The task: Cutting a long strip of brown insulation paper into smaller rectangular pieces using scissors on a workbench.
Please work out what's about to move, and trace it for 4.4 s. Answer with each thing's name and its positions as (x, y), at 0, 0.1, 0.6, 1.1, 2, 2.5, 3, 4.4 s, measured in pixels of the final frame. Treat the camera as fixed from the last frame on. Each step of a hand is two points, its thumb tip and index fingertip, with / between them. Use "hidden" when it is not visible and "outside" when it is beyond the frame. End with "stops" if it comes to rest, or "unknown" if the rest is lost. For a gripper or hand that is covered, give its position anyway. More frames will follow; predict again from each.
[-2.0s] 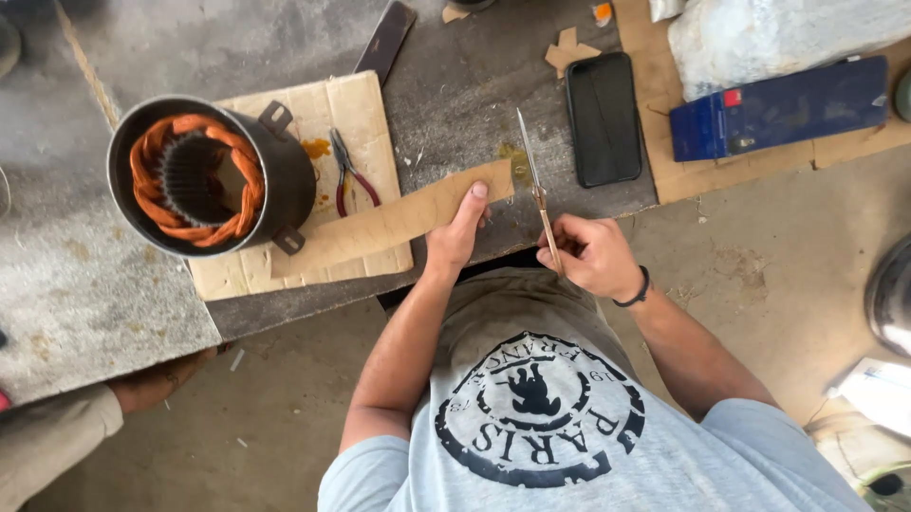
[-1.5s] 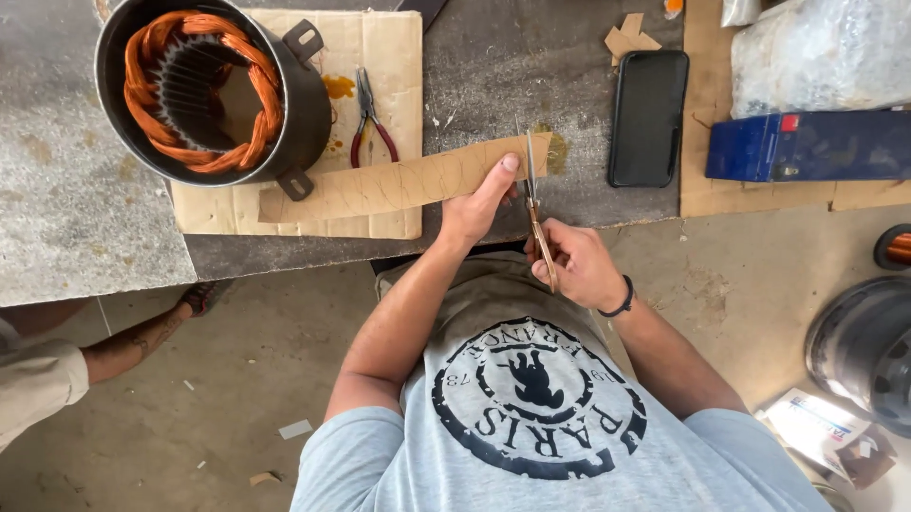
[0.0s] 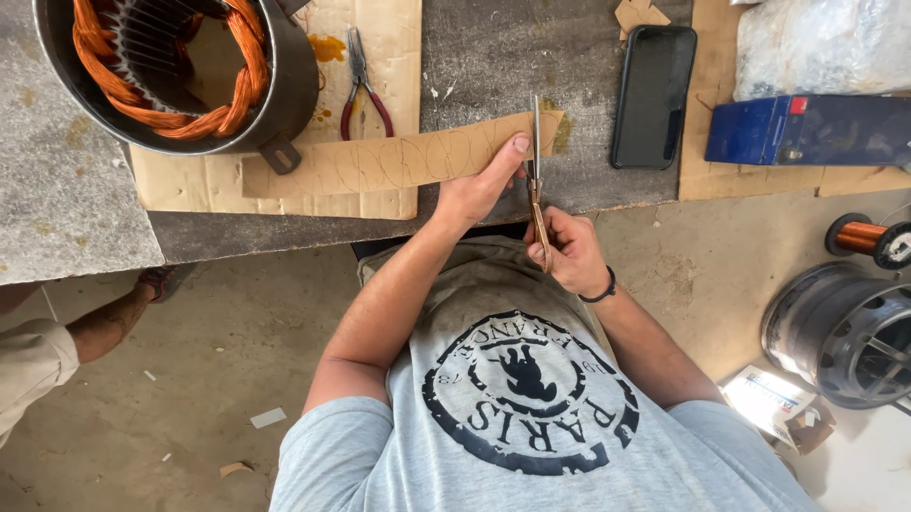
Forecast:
long brown insulation paper strip: (401, 159) (403, 156) (401, 157) (410, 158) (409, 156) (412, 161) (415, 173) (419, 171)
scissors with copper-colored handles: (535, 185) (535, 183) (599, 145) (638, 3) outside outside (592, 88) (533, 195)
small brown paper piece: hidden hidden (583, 70) (605, 50) (650, 11) hidden hidden hidden
left hand: (522, 143)/(524, 162) (523, 141)/(525, 160) (513, 135)/(514, 162) (516, 137)/(514, 149) (513, 139)/(509, 155) (528, 142)/(523, 170) (557, 175)/(565, 160) (530, 145)/(529, 173)
right hand: (525, 248)/(527, 244) (524, 245)/(526, 244) (586, 215)/(559, 210) (610, 77)/(570, 64) (610, 40)/(586, 37) (621, 63)/(584, 43) (540, 160)/(550, 145) (522, 260)/(522, 246)

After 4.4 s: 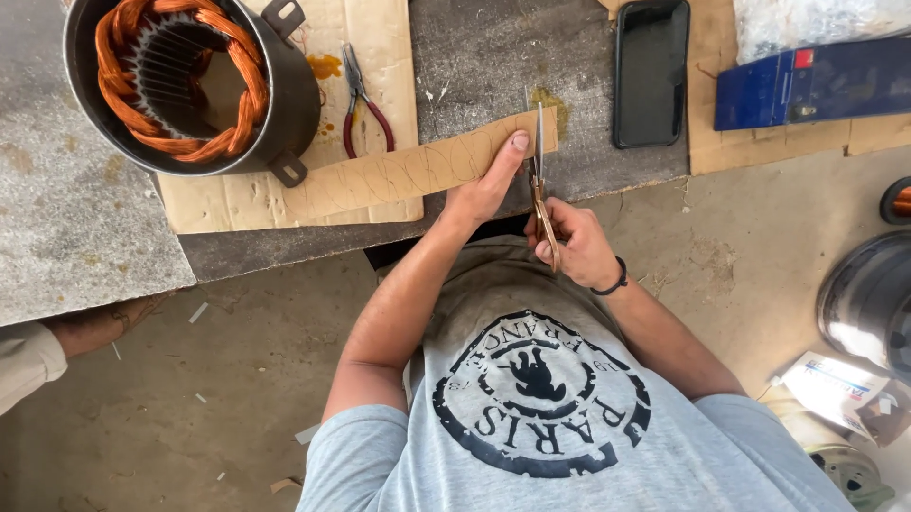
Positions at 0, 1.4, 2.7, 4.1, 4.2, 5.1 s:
long brown insulation paper strip: (420, 169) (412, 166) (373, 186) (428, 165) (413, 175) (414, 180)
scissors with copper-colored handles: (537, 182) (528, 174) outside (603, 69) (569, 73) (532, 179)
small brown paper piece: hidden (547, 118) outside (597, 34) stops
left hand: (525, 130)/(528, 159) (519, 129)/(522, 166) (489, 124)/(490, 166) (525, 147)/(518, 136) (516, 138)/(511, 143) (513, 131)/(517, 144)
right hand: (531, 247)/(532, 235) (521, 238)/(521, 237) (581, 39)/(616, 45) (556, 134)/(563, 129) (545, 143)/(547, 144) (528, 240)/(527, 226)

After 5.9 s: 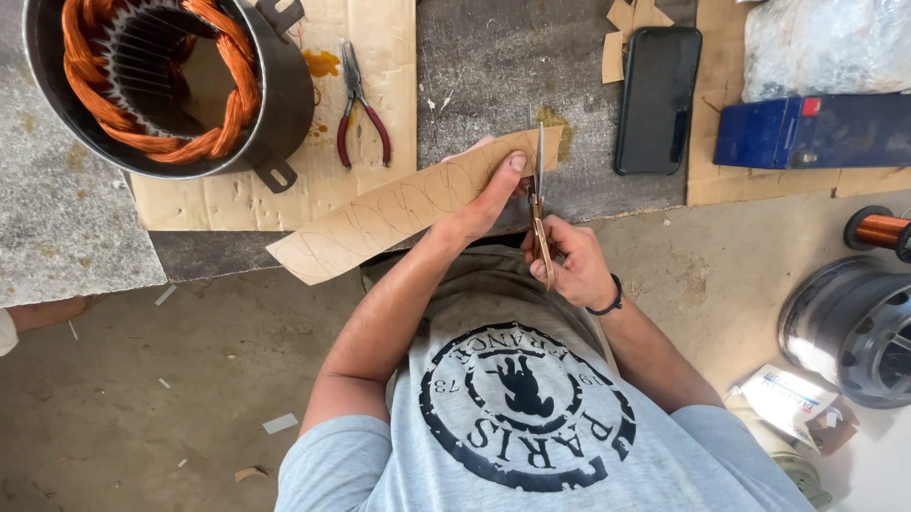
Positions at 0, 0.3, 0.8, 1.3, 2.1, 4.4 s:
long brown insulation paper strip: (416, 199) (416, 200) (413, 197) (405, 185) (513, 157) (542, 84)
scissors with copper-colored handles: (537, 203) (537, 204) (537, 201) (533, 192) (676, 147) (641, 96)
left hand: (519, 155)/(529, 157) (523, 155)/(528, 159) (519, 155)/(528, 157) (521, 145)/(527, 158) (567, 206)/(554, 194) (586, 77)/(585, 76)
right hand: (524, 268)/(526, 251) (527, 266)/(528, 256) (526, 266)/(528, 257) (520, 250)/(523, 255) (618, 203)/(619, 170) (610, 175)/(607, 174)

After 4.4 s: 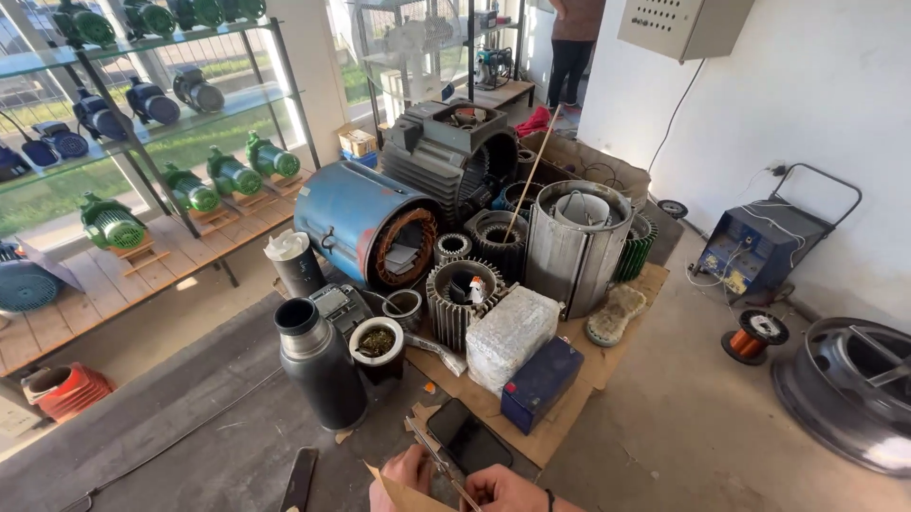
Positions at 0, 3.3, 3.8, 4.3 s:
scissors with copper-colored handles: (438, 459) (671, 41) (659, 57) (618, 91)
right hand: (462, 508)/(465, 509) (683, 31)/(670, 34) (651, 44)/(648, 56) (606, 105)/(605, 123)

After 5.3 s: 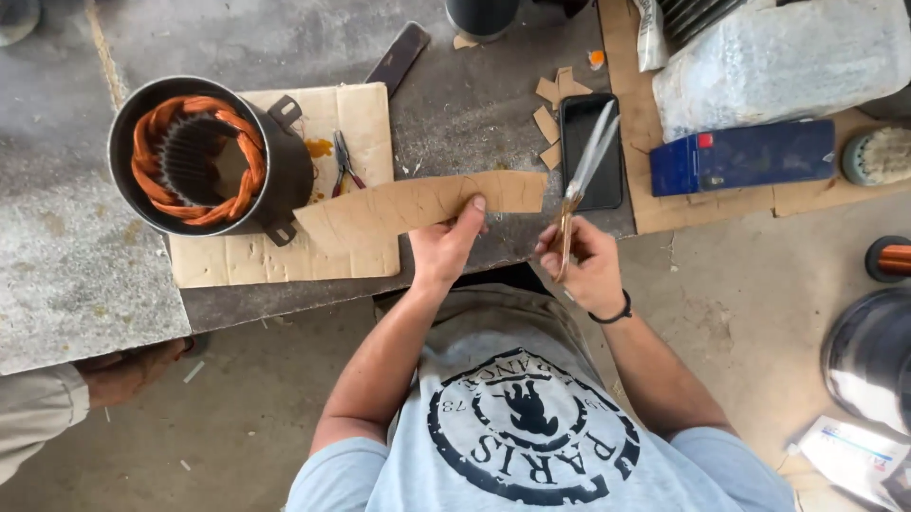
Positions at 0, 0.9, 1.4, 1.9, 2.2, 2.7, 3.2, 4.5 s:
long brown insulation paper strip: (417, 203) (414, 255) (414, 254) (411, 253) (406, 253) (403, 242) (441, 186) (435, 195)
scissors with copper-colored handles: (572, 196) (515, 258) (509, 247) (509, 252) (505, 248) (503, 244) (523, 219) (612, 182)
small brown paper piece: hidden hidden hidden hidden hidden (513, 195) (520, 152) (550, 139)
left hand: (480, 200)/(484, 212) (495, 208)/(500, 216) (496, 212)/(505, 227) (489, 215)/(501, 235) (487, 216)/(497, 239) (485, 210)/(494, 239) (502, 185)/(506, 202) (513, 187)/(516, 194)
right hand: (537, 256)/(542, 240) (515, 317)/(514, 293) (507, 309)/(514, 289) (505, 313)/(507, 292) (502, 312)/(504, 294) (499, 300)/(498, 289) (525, 255)/(513, 268) (565, 229)/(563, 217)

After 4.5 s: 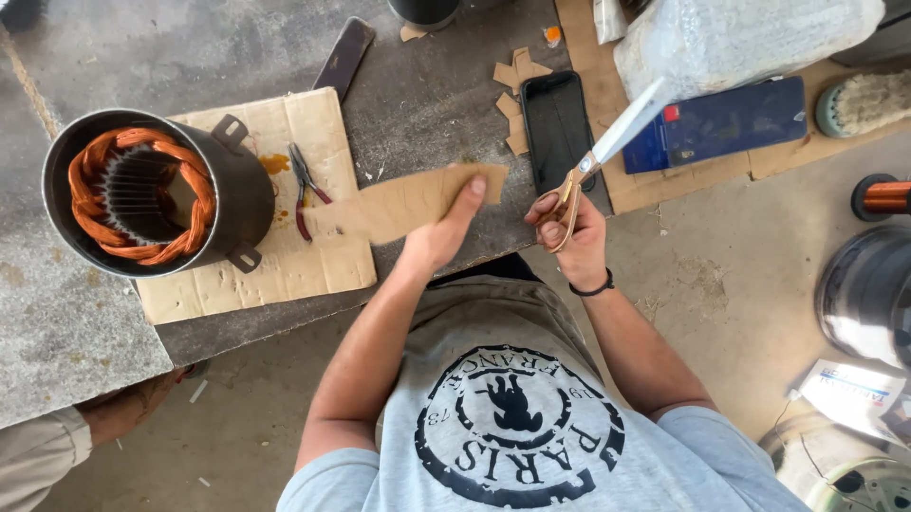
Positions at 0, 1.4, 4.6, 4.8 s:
long brown insulation paper strip: (404, 202) (440, 252) (344, 226) (334, 211)
scissors with copper-colored handles: (585, 168) (529, 169) (455, 183) (469, 214)
left hand: (483, 185)/(488, 191) (383, 273)/(405, 289) (396, 194)/(432, 194) (406, 178)/(430, 195)
right hand: (542, 222)/(540, 208) (521, 229)/(537, 234) (470, 238)/(472, 241) (470, 274)/(483, 257)

